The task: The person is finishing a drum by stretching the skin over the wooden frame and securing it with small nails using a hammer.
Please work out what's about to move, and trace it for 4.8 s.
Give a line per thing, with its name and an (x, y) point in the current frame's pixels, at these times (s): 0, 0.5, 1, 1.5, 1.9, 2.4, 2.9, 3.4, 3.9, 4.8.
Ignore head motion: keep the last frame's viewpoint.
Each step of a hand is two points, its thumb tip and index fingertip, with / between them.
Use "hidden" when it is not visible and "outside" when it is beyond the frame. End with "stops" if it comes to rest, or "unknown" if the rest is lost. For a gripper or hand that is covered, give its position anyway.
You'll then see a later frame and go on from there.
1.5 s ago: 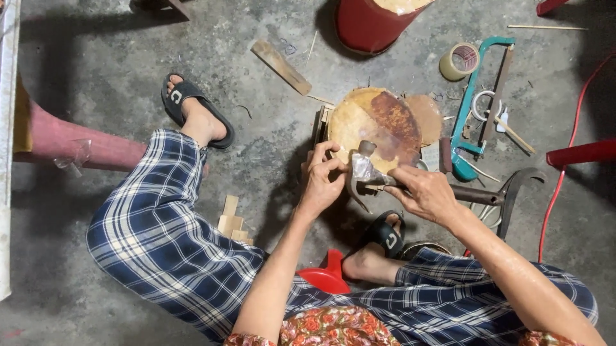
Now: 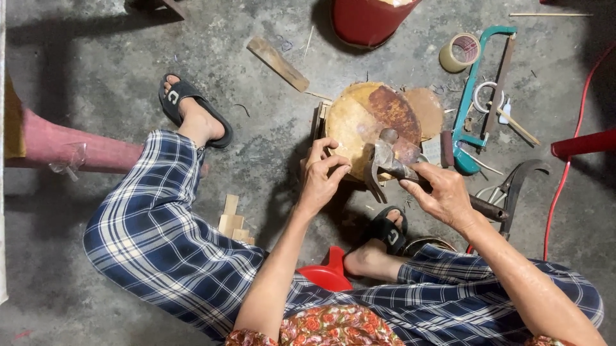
claw hammer with dark handle: (420, 181) (410, 179) (408, 178) (407, 184) (415, 183) (419, 182) (409, 188) (410, 187) (418, 179) (498, 177)
left hand: (348, 167)/(348, 167) (349, 166)/(348, 165) (350, 167)/(349, 165) (347, 168)/(347, 164) (345, 171)/(350, 164) (345, 172)/(348, 162) (342, 174)/(338, 171) (344, 173)/(337, 164) (343, 171)/(341, 150) (332, 145)/(326, 131)
right hand: (402, 179)/(408, 167) (394, 182)/(394, 171) (391, 181)/(393, 171) (383, 186)/(384, 177) (397, 183)/(399, 171) (403, 182)/(406, 171) (383, 186)/(384, 177) (385, 187)/(385, 178) (394, 175)/(399, 166) (493, 157)/(500, 159)

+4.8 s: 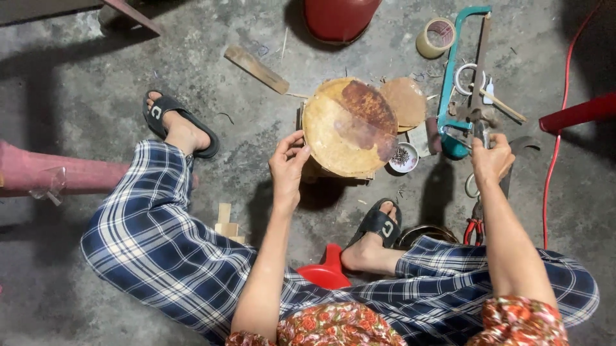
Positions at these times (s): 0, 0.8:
claw hammer with dark handle: (484, 159) (451, 182)
left hand: (309, 146)/(303, 132) (295, 147)/(293, 137)
right hand: (477, 140)/(484, 141) (456, 167)/(466, 169)

